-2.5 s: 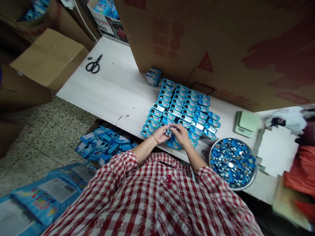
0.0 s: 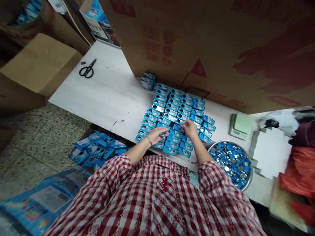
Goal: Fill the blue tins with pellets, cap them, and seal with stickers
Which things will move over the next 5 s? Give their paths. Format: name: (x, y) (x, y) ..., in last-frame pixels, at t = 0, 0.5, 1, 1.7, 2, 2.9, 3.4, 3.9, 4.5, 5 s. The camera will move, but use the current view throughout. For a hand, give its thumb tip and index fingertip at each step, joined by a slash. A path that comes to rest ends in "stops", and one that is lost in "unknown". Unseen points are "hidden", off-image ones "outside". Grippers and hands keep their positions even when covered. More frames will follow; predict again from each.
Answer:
handful of blue metal caps: (162, 135) (161, 129) (163, 130) (160, 126) (161, 126) (160, 125) hidden hidden hidden hidden
left hand: (168, 130)/(168, 130) (161, 125)/(163, 124) (163, 126)/(165, 123) (160, 122)/(162, 119) (162, 121)/(164, 119) (157, 116)/(162, 117) (157, 113)/(162, 114) (149, 118)/(154, 118) (170, 127)/(174, 130) (185, 136)/(188, 140)
right hand: (179, 126)/(179, 125) (178, 121)/(181, 116) (166, 131)/(162, 127) (180, 116)/(182, 111) (170, 120)/(168, 116) (181, 111)/(184, 106) (179, 111)/(176, 111) unknown

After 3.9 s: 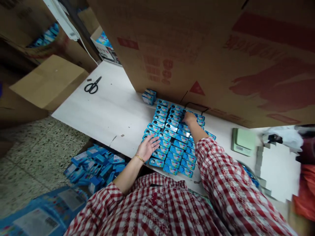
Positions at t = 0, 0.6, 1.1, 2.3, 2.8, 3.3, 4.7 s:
handful of blue metal caps: hidden hidden (253, 197) (151, 142) (154, 136) (160, 137) (152, 141)
left hand: (149, 136)/(154, 136) (171, 146)/(175, 149) (185, 156)/(189, 160) (150, 131)/(155, 135) (155, 126)/(158, 128) (162, 127)/(164, 129) (153, 132)/(156, 135)

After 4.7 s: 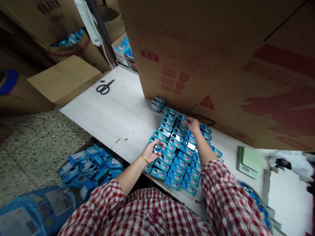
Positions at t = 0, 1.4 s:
handful of blue metal caps: (157, 149) (145, 148)
left hand: (159, 139)/(162, 143) (147, 137)/(150, 139)
right hand: (184, 123)/(183, 122) (181, 117)/(182, 115)

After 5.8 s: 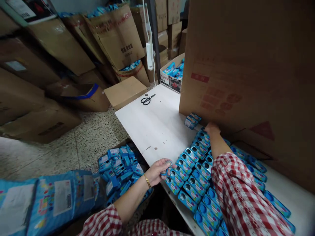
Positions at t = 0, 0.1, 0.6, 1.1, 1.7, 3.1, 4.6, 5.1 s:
handful of blue metal caps: (166, 171) (167, 172) (176, 164) (174, 161) (181, 159) (187, 165) hidden hidden
left hand: (171, 165)/(171, 164) (173, 161)/(172, 162) (180, 157)/(181, 159) (176, 151)/(178, 154) (186, 154)/(187, 152) (188, 158)/(191, 160) (186, 164)/(190, 166) (213, 196)/(218, 203)
right hand: (204, 130)/(207, 129) (201, 131)/(203, 129) (196, 148)/(192, 146) (199, 140)/(201, 136) (185, 155)/(181, 154) (207, 156)/(205, 155) (207, 160)/(210, 154) outside

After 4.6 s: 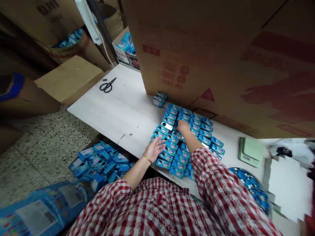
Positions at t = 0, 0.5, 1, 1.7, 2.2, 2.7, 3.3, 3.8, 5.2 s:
handful of blue metal caps: hidden hidden (248, 207) (170, 158) (153, 152) (155, 148) (160, 149) (155, 147) (148, 137)
left hand: (156, 138)/(161, 138) (179, 153)/(183, 156) (191, 162)/(194, 166) (172, 152)/(174, 152) (155, 149)/(156, 144) (155, 142)/(158, 140) (162, 145)/(163, 141) (158, 142)/(158, 142) (151, 134)/(150, 133)
right hand: (175, 129)/(177, 124) (229, 195)/(247, 197) (246, 202)/(246, 200) (182, 149)/(178, 146) (176, 134)/(174, 131) (174, 134)/(175, 129) (166, 140)/(164, 141) (169, 136)/(170, 132) (164, 118)/(167, 115)

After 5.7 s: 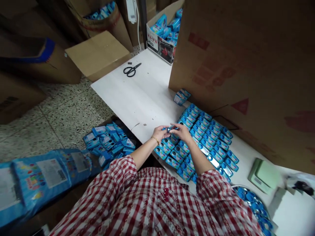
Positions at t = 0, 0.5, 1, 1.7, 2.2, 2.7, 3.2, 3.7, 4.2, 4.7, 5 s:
handful of blue metal caps: (167, 130) (166, 132) (162, 130) (160, 131) hidden hidden hidden hidden hidden hidden hidden
handful of blue metal caps: hidden hidden hidden hidden hidden hidden hidden (259, 232) (192, 177) (162, 160) (159, 157)
left hand: (170, 130)/(169, 128) (169, 130)/(168, 129) (166, 130)/(167, 129) (160, 125)/(164, 127) (161, 124)/(164, 127) (158, 131)/(160, 132) (192, 174)/(192, 176) (211, 195)/(211, 199) (192, 165)/(195, 168) (166, 154)/(168, 155) (165, 151)/(165, 150)
right hand: (172, 128)/(172, 125) (181, 126)/(181, 125) (178, 124)/(180, 121) (177, 126)/(179, 121) (172, 129)/(171, 128) (174, 131)/(176, 127) (229, 209)/(245, 214) (251, 223)/(252, 218) (194, 181)/(193, 171) (182, 152)/(181, 150) (177, 149)/(182, 143)

